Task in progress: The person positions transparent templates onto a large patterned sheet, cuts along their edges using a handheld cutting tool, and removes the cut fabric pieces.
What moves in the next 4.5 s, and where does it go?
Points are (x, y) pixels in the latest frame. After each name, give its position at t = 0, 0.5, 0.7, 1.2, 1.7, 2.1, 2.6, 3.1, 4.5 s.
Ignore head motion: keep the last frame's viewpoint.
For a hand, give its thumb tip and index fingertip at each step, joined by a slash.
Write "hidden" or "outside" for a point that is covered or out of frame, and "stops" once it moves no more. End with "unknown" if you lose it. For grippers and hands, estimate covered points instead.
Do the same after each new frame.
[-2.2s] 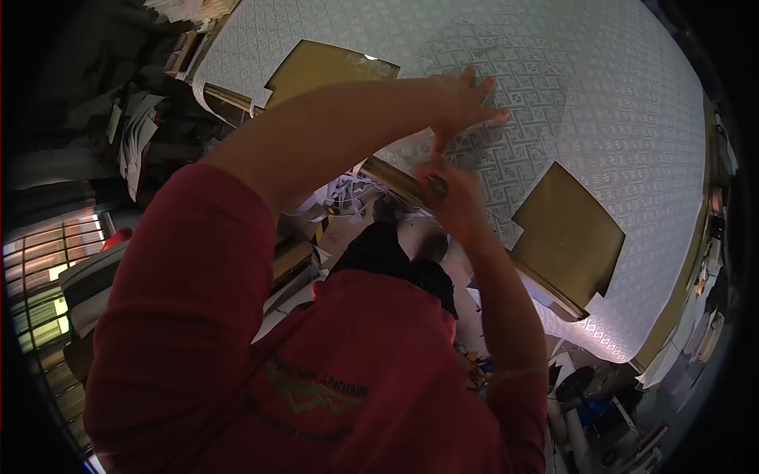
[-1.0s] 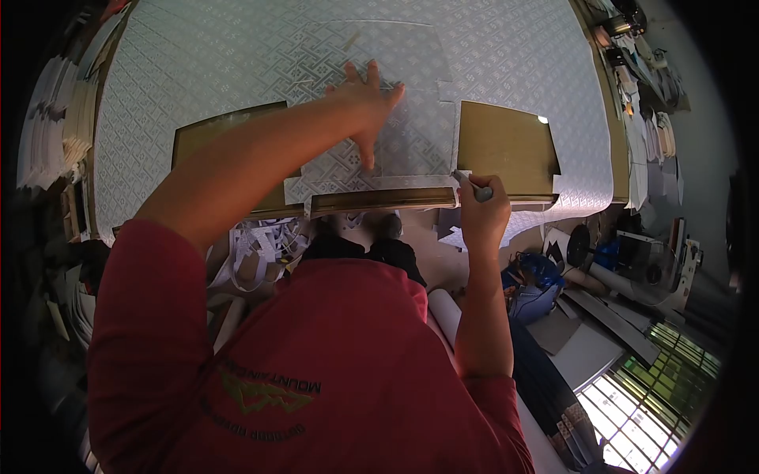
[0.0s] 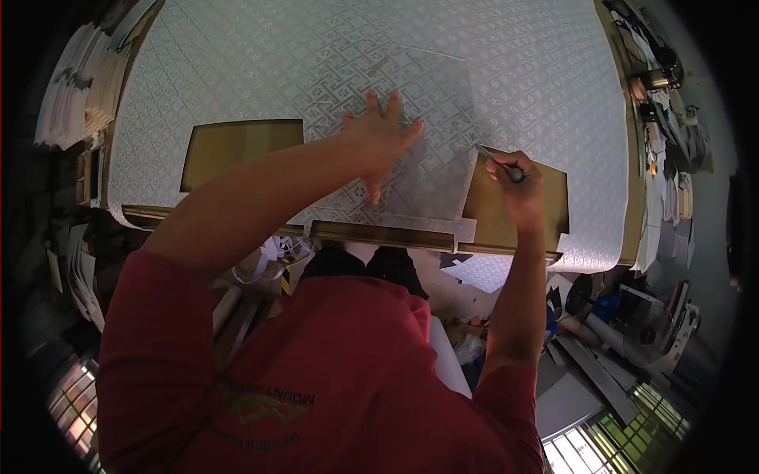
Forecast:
metal cutting knife with rounded handle: (502, 164) (501, 144) (491, 145) (484, 159) (477, 153) (468, 146) (506, 141) (505, 126) (495, 130)
right hand: (494, 162)/(495, 160) (495, 149)/(497, 145) (484, 150)/(484, 145) (481, 156)/(485, 155) (473, 149)/(479, 149) (462, 144)/(468, 141) (502, 142)/(506, 137) (504, 130)/(503, 123) (492, 126)/(494, 127)

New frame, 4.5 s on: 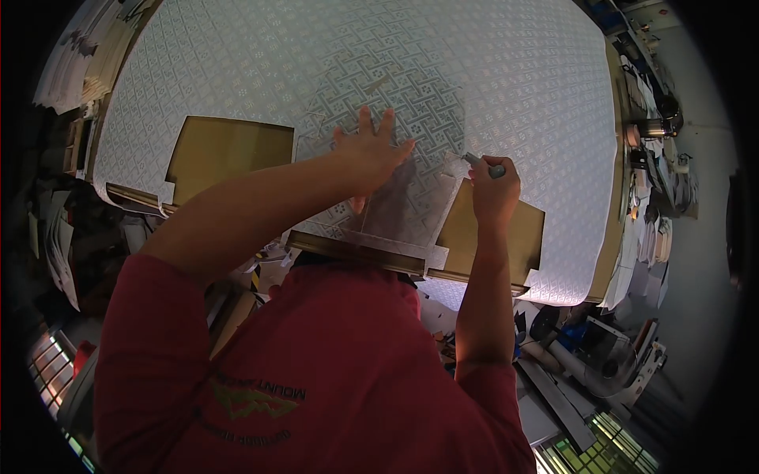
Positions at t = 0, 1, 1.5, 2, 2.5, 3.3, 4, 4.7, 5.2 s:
metal cutting knife with rounded handle: (482, 165) (484, 103) (435, 61) (365, 43) (352, 26) (338, 83) (334, 108) (337, 90) (315, 104)
left hand: (355, 209)/(411, 145) (357, 208)/(409, 144) (376, 175)/(405, 145) (393, 165)/(410, 147) (391, 165)/(409, 147) (413, 150)/(394, 119) (410, 152)/(378, 134) (412, 148)/(376, 119) (412, 145)/(373, 118)
right hand: (479, 161)/(481, 161) (476, 103)/(480, 101) (431, 67)/(432, 61) (362, 48)/(363, 43) (355, 33)/(353, 28) (335, 87)/(336, 83) (329, 110)/(332, 105) (337, 96)/(335, 90) (322, 112)/(319, 105)

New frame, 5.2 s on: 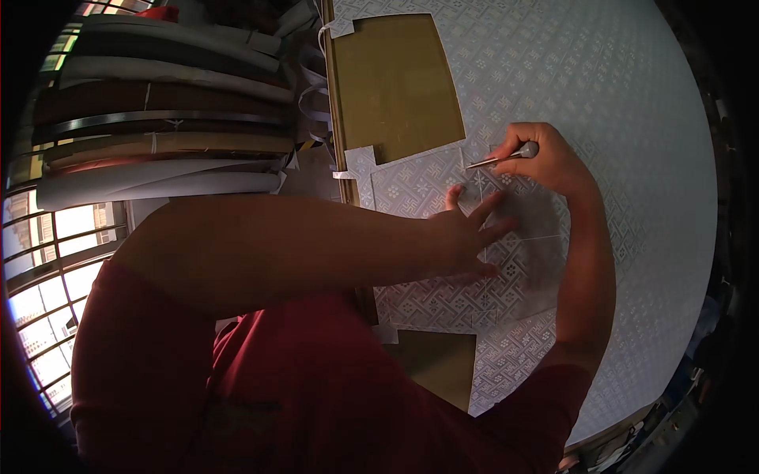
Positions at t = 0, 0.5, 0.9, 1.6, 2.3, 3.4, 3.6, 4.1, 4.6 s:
metal cutting knife with rounded handle: (504, 156) (499, 180) (486, 185) (482, 171) (482, 129) (507, 360) (458, 389) (385, 363) (422, 340)
left hand: (495, 277)/(510, 222) (493, 276)/(508, 225) (475, 265)/(485, 234) (482, 268)/(492, 242) (490, 279)/(513, 232) (489, 281)/(512, 228) (417, 260)/(486, 263) (348, 243)/(388, 240) (379, 195)/(410, 164)
right hand: (499, 168)/(505, 161) (493, 179)/(499, 175) (480, 181)/(488, 175) (476, 167)/(484, 164) (482, 142)/(484, 131) (506, 381)/(517, 369) (448, 405)/(460, 399) (383, 362)/(395, 359) (389, 301)/(409, 320)

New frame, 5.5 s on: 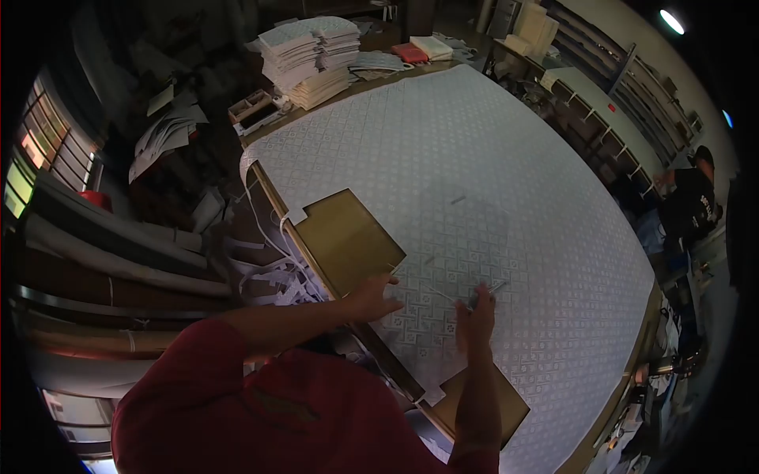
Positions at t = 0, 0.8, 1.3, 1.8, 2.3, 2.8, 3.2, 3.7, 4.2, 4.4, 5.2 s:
metal cutting knife with rounded handle: (491, 294) (408, 239) (437, 383) (437, 383) (444, 368) (396, 313) (363, 281) (377, 221) (388, 176) (342, 175) (315, 204)
transparent plastic template: (439, 251) (404, 195) (405, 198) (405, 198) (405, 198) (405, 198) (405, 198) (405, 198) (380, 189) (343, 194) (341, 192)
cut piece of white patterned fabric: (436, 318) (444, 315) (438, 280) (488, 189) stops
left hand: (399, 306)/(392, 283) (395, 314)/(402, 314) (378, 251)/(388, 247) (453, 171)/(444, 157) (376, 270)/(387, 262) (320, 275)/(329, 263) (261, 244)/(270, 232) (268, 162)/(274, 149) (279, 157)/(288, 139) (279, 155)/(289, 136) (300, 143)/(317, 128)
right hand: (460, 304)/(479, 288) (384, 245)/(395, 237) (420, 369)/(431, 367) (416, 368)/(429, 367) (415, 362)/(431, 358) (366, 317)/(380, 306) (341, 281)/(352, 273) (354, 225)/(369, 217) (361, 177)/(380, 173) (318, 177)/(336, 170) (292, 205)/(306, 197)

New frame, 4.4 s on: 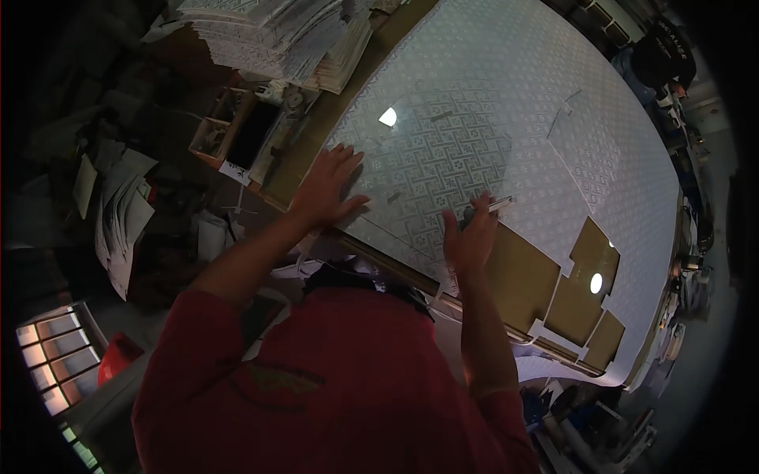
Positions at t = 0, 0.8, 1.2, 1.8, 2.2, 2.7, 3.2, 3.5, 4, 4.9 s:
metal cutting knife with rounded handle: (491, 207) (477, 263) (478, 263) (479, 262) (480, 262) (472, 262) stops
left hand: (365, 200)/(360, 159) (380, 161)/(392, 123) stops
right hand: (448, 212)/(475, 199) (431, 266)/(457, 256) (432, 267)/(459, 258) (434, 268)/(459, 258) (434, 267)/(459, 257) (432, 268)/(451, 259) stops

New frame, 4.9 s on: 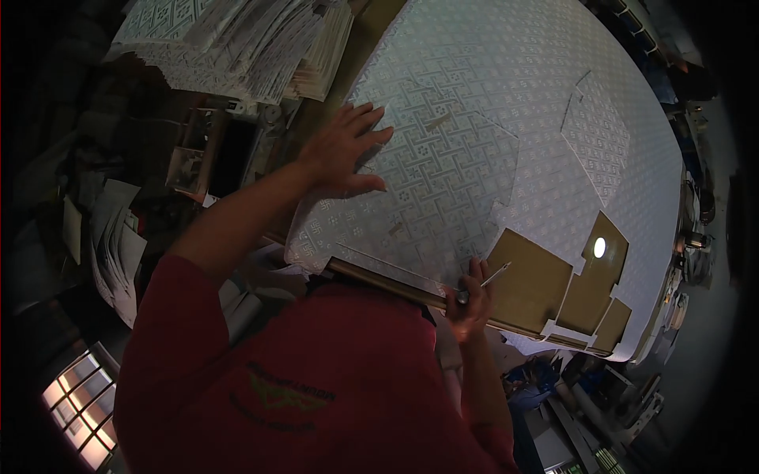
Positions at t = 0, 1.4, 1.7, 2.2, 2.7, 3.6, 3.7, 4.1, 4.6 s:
metal cutting knife with rounded handle: (487, 280) (487, 279) (486, 279) (487, 278) (487, 276) (491, 284) (490, 293) (489, 313) (485, 308)
transparent plastic template: (425, 190) (425, 188) (423, 187) (424, 188) (420, 192) (429, 204) stops
right hand: (445, 286)/(466, 277) (446, 287)/(466, 278) (446, 287)/(466, 278) (446, 287)/(466, 276) (448, 286)/(466, 275) (455, 293)/(471, 291) (458, 307)/(472, 304) (480, 316)/(484, 310) (481, 311)/(484, 303)

